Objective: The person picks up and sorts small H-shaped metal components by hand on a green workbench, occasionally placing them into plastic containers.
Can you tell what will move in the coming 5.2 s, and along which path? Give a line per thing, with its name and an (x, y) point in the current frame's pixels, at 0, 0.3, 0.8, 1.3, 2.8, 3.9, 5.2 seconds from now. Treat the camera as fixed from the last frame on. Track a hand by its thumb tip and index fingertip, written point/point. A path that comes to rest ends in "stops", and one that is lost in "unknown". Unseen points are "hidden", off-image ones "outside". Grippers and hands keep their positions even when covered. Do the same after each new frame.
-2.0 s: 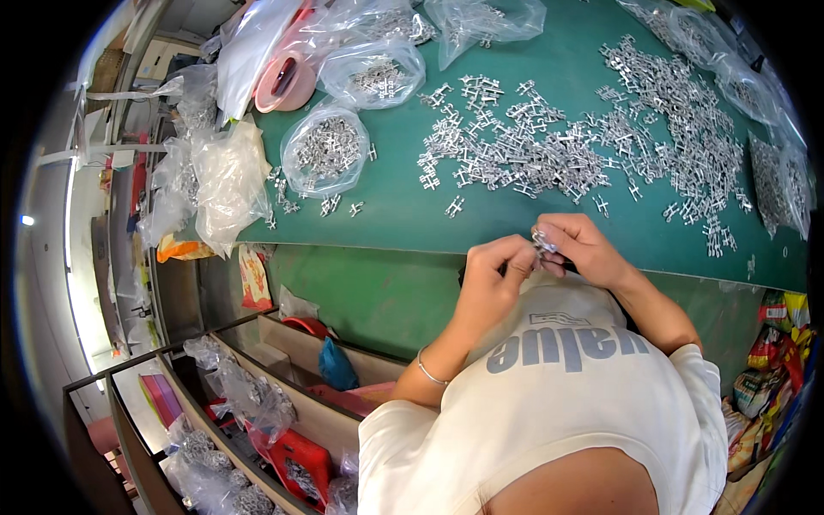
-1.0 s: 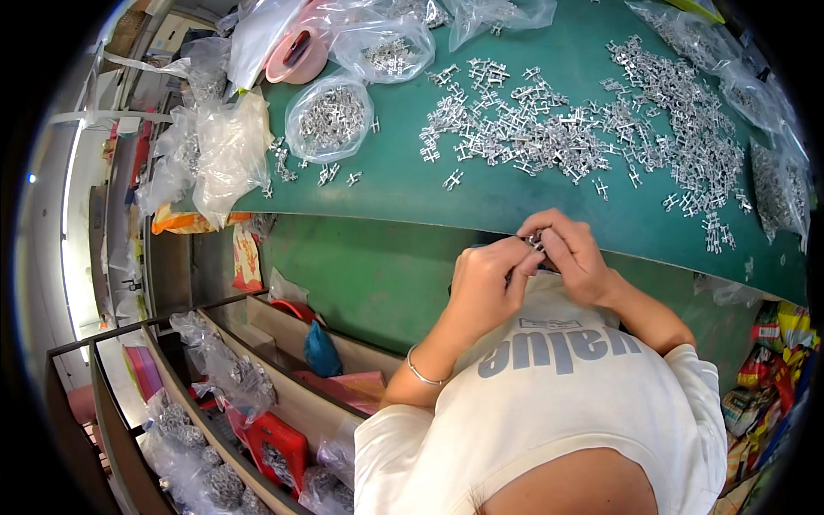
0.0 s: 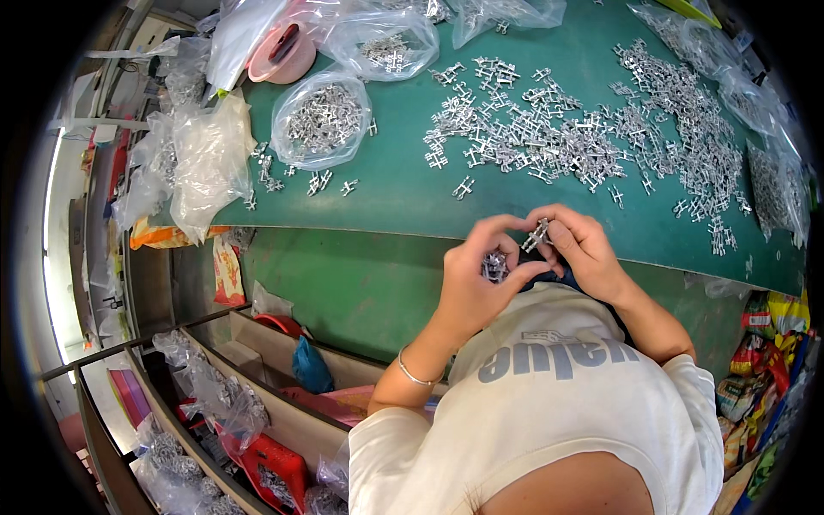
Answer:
small H-shaped metal component: (537, 236) (531, 233) (522, 219) (508, 221) (457, 209) hidden hidden
handful of H-shaped metal components: (494, 267) (486, 260) (478, 251) (458, 248) (421, 243) (451, 188) (511, 183)
left hand: (532, 253)/(525, 243) (517, 238)/(519, 229) (503, 227)/(501, 225) (492, 232)/(495, 237) (443, 218)/(444, 217) (416, 166)/(440, 147) (511, 149)/(524, 149)
right hand: (548, 223)/(525, 229) (543, 225)/(524, 230) (533, 223)/(523, 213) (525, 217)/(511, 216) (507, 228)/(489, 195) (586, 164)/(571, 144) (552, 120)/(546, 104)

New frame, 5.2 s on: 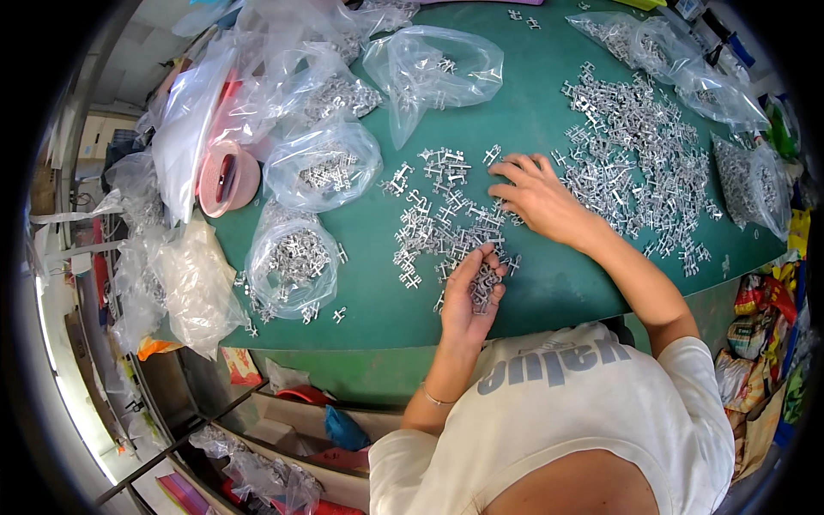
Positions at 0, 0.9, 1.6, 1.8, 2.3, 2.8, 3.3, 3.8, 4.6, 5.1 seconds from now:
handful of H-shaped metal components: (482, 286) (503, 285) (497, 283) (502, 287) hidden hidden hidden (523, 263) (555, 290) (549, 297)
left hand: (475, 253)/(488, 245) (503, 249)/(515, 239) (500, 251)/(508, 244) (505, 254)/(513, 247) (578, 204)/(582, 167) (489, 218)/(494, 198) (526, 232)/(523, 227) (535, 247)/(537, 234) (553, 247)/(580, 253) (531, 256)/(571, 251)
right hand: (510, 203)/(500, 190) (578, 216)/(575, 204) (562, 181)/(562, 173) (640, 170)/(621, 167) (607, 186)/(605, 175) (559, 278)/(550, 269) (617, 160)/(610, 143) (576, 191)/(579, 181) (600, 244)/(600, 241) (599, 273)/(601, 269)

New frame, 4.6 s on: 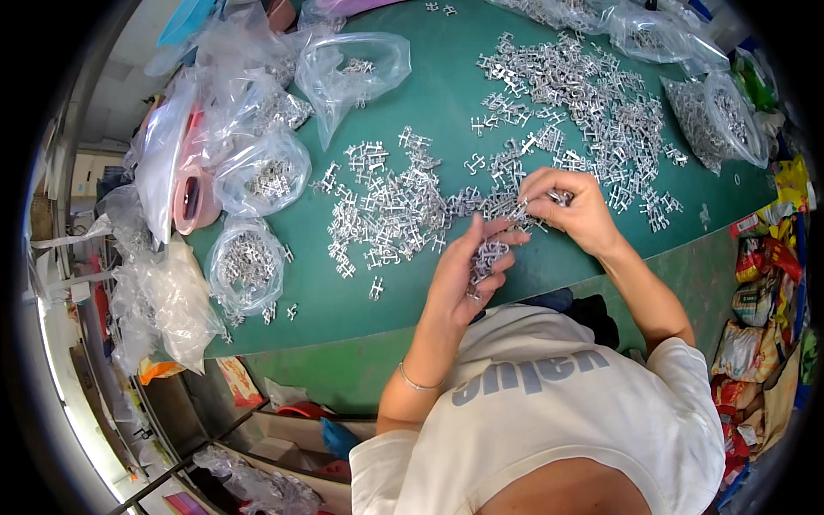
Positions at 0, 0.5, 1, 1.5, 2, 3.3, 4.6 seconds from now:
handful of H-shaped metal components: (485, 260) (487, 271) (475, 274) (477, 268) (504, 227) (644, 185) hidden
small bunch of H-shaped metal components: (559, 197) (553, 198) (548, 199) (541, 201) (576, 214) hidden hidden
left hand: (472, 214)/(511, 218) (459, 230)/(504, 219) (466, 237)/(490, 230) (455, 235)/(475, 232) (477, 208)/(502, 188) (675, 215)/(650, 143) (526, 133)/(525, 95)
right hand: (528, 203)/(527, 199) (532, 235)/(531, 229) (479, 162)/(477, 144) (507, 204)/(499, 199) (598, 205)/(569, 175) (639, 163)/(625, 156) (532, 150)/(543, 102)

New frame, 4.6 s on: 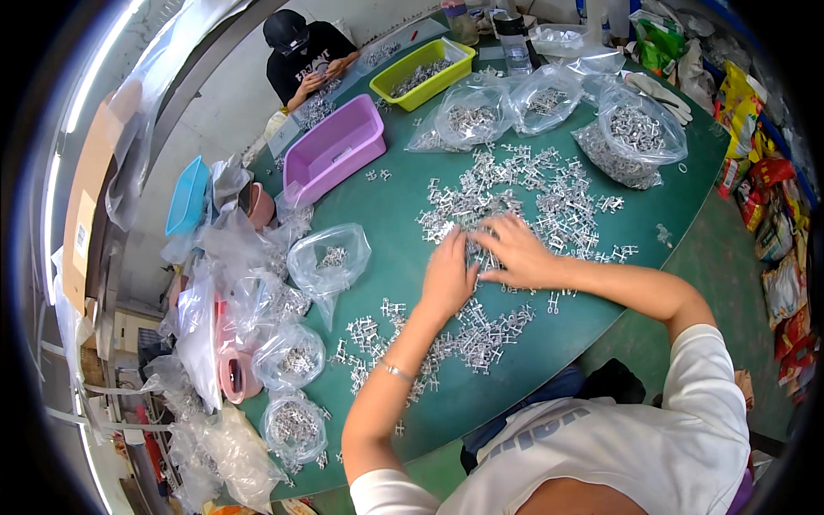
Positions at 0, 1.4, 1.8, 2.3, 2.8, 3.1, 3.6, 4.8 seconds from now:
interlocked H-shaped metal components: hidden (294, 466) (294, 466) (294, 466) (291, 470) (300, 465) (367, 442) (397, 453)
left hand: (477, 263)/(463, 231) (336, 460)/(318, 462) (330, 460)/(323, 460) (318, 459)/(311, 458) (295, 468)/(288, 468) (303, 462)/(295, 456) (376, 442)/(364, 431) (387, 446)/(404, 443)
right hand: (483, 278)/(475, 233) (487, 362)/(480, 360) (449, 405)/(443, 405) (435, 427)/(426, 423) (434, 420)/(426, 417) (420, 430)/(416, 425) (384, 435)/(376, 428) (405, 444)/(410, 444)

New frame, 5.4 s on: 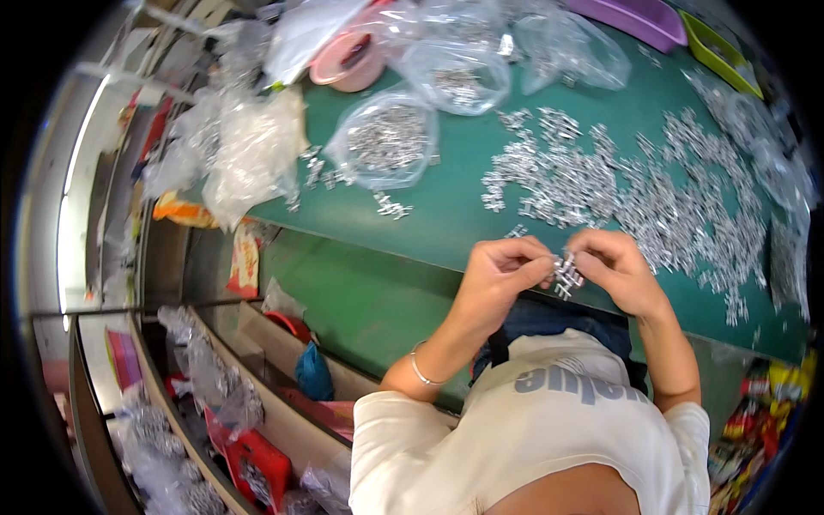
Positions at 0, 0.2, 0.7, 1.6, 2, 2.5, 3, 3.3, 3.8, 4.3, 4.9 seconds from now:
interlocked H-shaped metal components: (564, 273) (515, 240) hidden hidden hidden hidden hidden hidden hidden hidden hidden
tangled clump of metal components: (332, 179) (332, 179) (332, 179) (319, 179) (310, 187) (301, 183) (427, 210) (506, 240) (534, 271) (517, 265) (432, 224)
left hand: (548, 263)/(553, 266) (491, 232)/(497, 231) (303, 188)/(301, 171) (360, 182)/(333, 159) (353, 177)/(331, 164) (325, 165)/(320, 167) (447, 207)/(454, 193) (499, 239)/(500, 225) (525, 268)/(528, 256) (522, 267)/(526, 262) (455, 235)/(458, 233)
right hand: (573, 257)/(564, 265) (564, 249)/(557, 250) (554, 269)/(549, 263) (554, 266)/(549, 261) (552, 269)/(548, 263) (525, 256)/(521, 250) (487, 217)/(475, 201) (524, 230)/(520, 237) (545, 256)/(544, 270) (546, 250)/(548, 271) (474, 216)/(477, 239)

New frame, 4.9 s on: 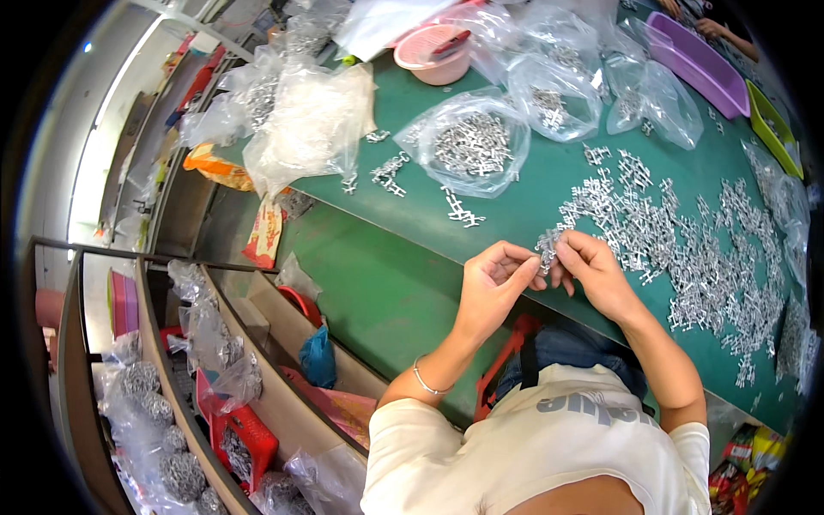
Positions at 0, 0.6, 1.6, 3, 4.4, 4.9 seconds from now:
tangled clump of metal components: (547, 250) (577, 269) (602, 290) (547, 261) hidden hidden
loose cluster of metal components: (390, 174) (390, 174) (390, 174) (390, 174) (397, 168) (395, 134)
left hand: (536, 259)/(537, 257) (555, 277)/(562, 275) (588, 285)/(589, 291) (534, 258)/(541, 259) (402, 163)/(393, 160) (397, 139)/(383, 126)
right hand: (558, 244)/(553, 267) (585, 271)/(587, 297) (615, 301)/(615, 309) (565, 259)/(567, 257) (532, 282)/(527, 270) (534, 286)/(527, 276)

